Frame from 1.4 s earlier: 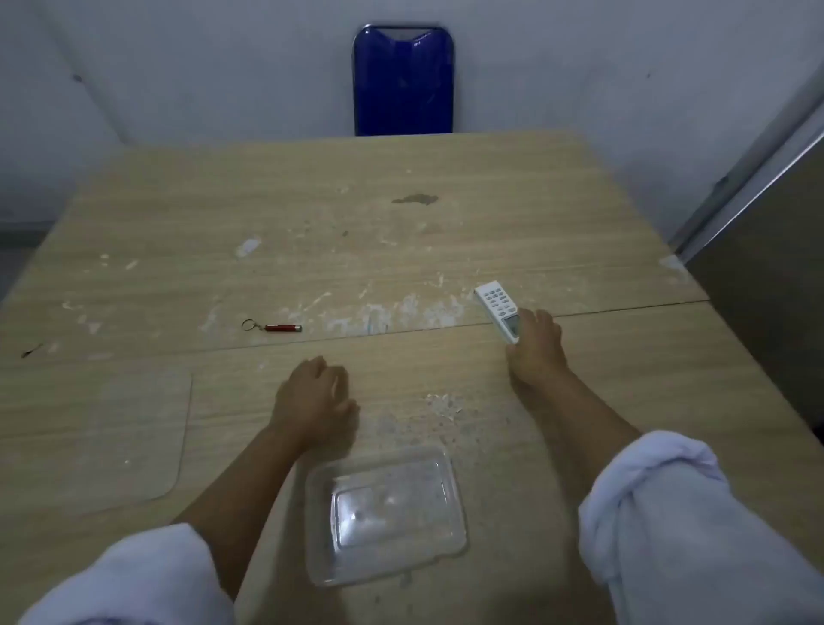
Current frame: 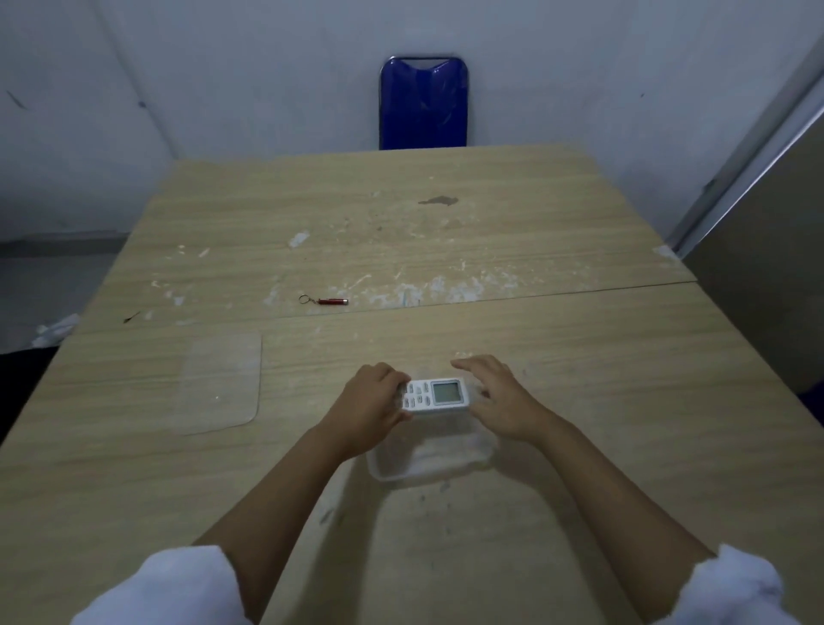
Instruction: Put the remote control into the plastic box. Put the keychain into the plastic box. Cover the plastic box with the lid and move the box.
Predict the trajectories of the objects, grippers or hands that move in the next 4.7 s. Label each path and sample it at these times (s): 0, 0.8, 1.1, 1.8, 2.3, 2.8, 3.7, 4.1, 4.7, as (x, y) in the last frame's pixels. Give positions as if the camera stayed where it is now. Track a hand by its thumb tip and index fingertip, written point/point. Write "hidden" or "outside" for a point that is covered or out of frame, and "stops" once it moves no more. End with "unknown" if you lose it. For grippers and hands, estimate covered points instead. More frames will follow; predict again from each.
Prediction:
white remote control: (430, 394) (435, 447) (435, 456) (423, 456) stops
red keychain: (328, 302) (328, 302) (328, 302) (328, 302) (325, 301) (360, 317) (422, 427) (408, 426) (419, 426)
left hand: (411, 412)/(408, 374) (410, 458)/(411, 425) (410, 462)/(416, 432) (323, 374)/(318, 353) (319, 372)/(314, 352) (324, 374)/(319, 353) (365, 412)/(369, 414) (330, 405)/(331, 399) (217, 405)/(172, 395)
right hand: (471, 398)/(454, 364) (484, 411)/(472, 390) (482, 408)/(469, 391) (378, 341)/(378, 335) (345, 306)/(337, 297) (371, 318)/(362, 314) (435, 420)/(423, 418) (405, 406)/(404, 404) (299, 440)/(310, 390)

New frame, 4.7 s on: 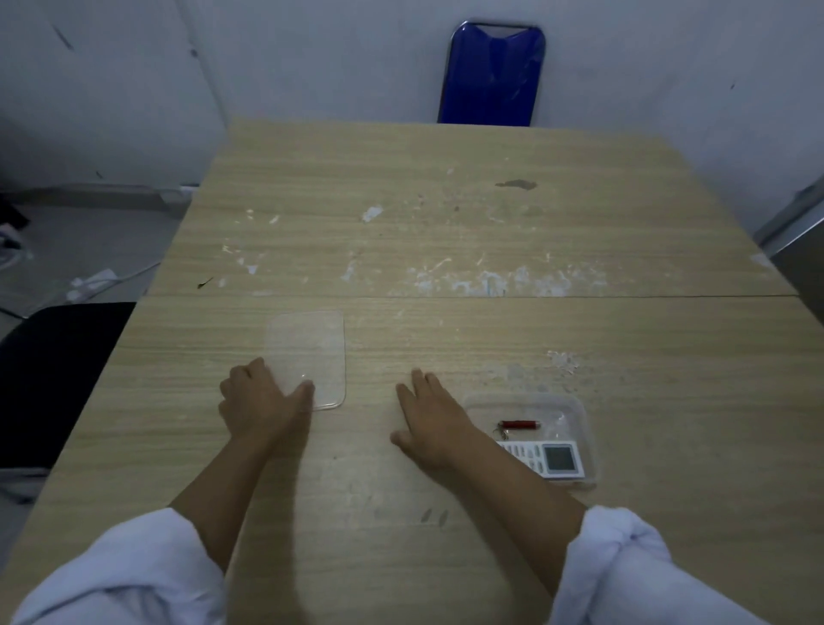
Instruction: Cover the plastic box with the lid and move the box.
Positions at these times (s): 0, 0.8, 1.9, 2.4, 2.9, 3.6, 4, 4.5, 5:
white remote control: (541, 459) (541, 459) (541, 459) (541, 459) (541, 459) (541, 459) (541, 459) (530, 447) (389, 376)
red keychain: (518, 425) (518, 425) (518, 425) (518, 425) (518, 425) (518, 425) (518, 425) (513, 413) (404, 381)
clear plastic box: (530, 439) (530, 439) (530, 439) (530, 439) (530, 439) (530, 439) (527, 445) (521, 430) (383, 365)
clear plastic lid: (304, 360) (406, 347) (524, 430) (524, 431) (524, 433) (517, 434) (521, 435) (515, 421) (381, 357)
left hand: (306, 385)/(259, 371) (384, 349)/(390, 326) (477, 431)/(454, 406) (513, 437)/(477, 384) (533, 451)/(479, 392) (518, 434)/(485, 387) (466, 423)/(461, 448) (469, 420)/(459, 440) (328, 390)/(326, 390)
right hand: (395, 430)/(402, 378) (470, 331)/(470, 316) (610, 457)/(593, 438) (560, 442)/(575, 396) (553, 441)/(571, 392) (534, 426)/(530, 386) (591, 423)/(590, 440) (582, 421)/(574, 432) (442, 377)/(431, 370)

